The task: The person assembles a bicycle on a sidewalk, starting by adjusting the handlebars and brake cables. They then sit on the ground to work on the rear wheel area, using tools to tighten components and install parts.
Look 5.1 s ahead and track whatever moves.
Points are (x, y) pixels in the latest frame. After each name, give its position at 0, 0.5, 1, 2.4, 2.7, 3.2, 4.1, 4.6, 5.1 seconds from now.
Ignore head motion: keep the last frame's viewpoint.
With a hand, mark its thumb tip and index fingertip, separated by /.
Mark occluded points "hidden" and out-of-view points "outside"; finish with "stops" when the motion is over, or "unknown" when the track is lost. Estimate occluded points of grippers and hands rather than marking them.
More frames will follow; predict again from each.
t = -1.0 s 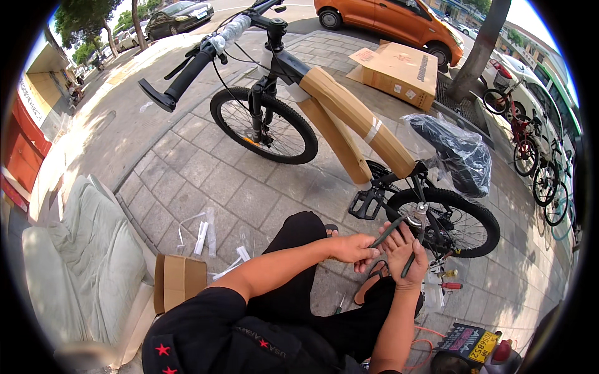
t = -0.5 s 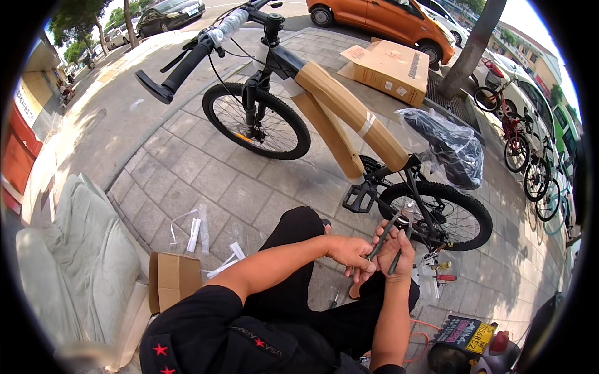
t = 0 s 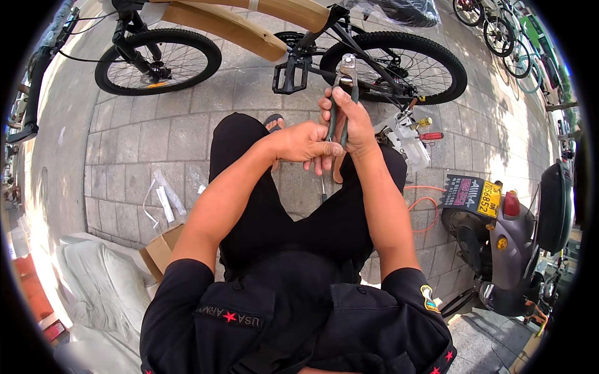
green-handled cable cutters: (343, 98) (391, 96) (361, 206) (382, 150) stops
black-handled scissors: hidden hidden (404, 190) (392, 195) (385, 199) (392, 202) (406, 210) (371, 190) hidden
left hand: (342, 147)/(329, 155) (333, 96)/(342, 120) (276, 79)/(295, 94) (300, 85)/(307, 101) (300, 93)/(303, 105) (321, 116)/(315, 123) (332, 140)/(321, 136) (308, 140)/(300, 137) (284, 137)/(281, 135)
right hand: (339, 89)/(329, 94) (392, 89)/(379, 93) (357, 199)/(356, 203) (388, 195)/(388, 199) (380, 203)/(380, 208) (383, 197)/(385, 203) (402, 210)/(401, 207) (370, 198)/(366, 201) (354, 194)/(354, 194)

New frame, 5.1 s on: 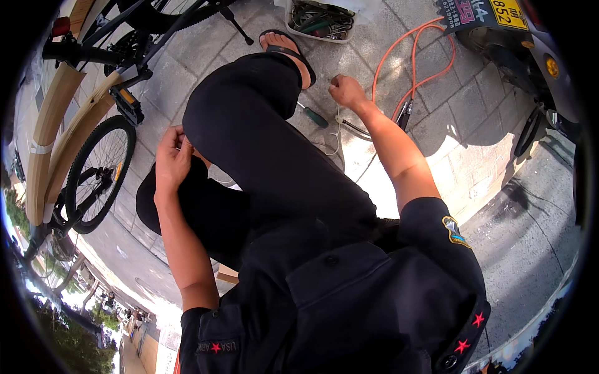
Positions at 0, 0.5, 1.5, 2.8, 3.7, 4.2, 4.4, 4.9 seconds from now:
green-handled screwdriver: (313, 115) (313, 122) outside hidden hidden hidden (395, 1) (395, 1)
black bicycle with cardboard-wrapped frame: (75, 108) (75, 108) (75, 108) (75, 108) (75, 108) (75, 108) (75, 108) (69, 142)
left hand: (192, 133)/(191, 130) (196, 128)/(195, 126) (194, 119)/(189, 114) (197, 286)/(197, 277) (193, 264)/(195, 258) (54, 299)/(50, 307) (54, 284)/(49, 303) (72, 299)/(87, 310)
right hand: (333, 85)/(335, 82) (318, 126)/(324, 123) outside outside (424, 60)/(436, 56) (137, 89)/(159, 67) (142, 88)/(161, 68) (140, 96)/(147, 92)

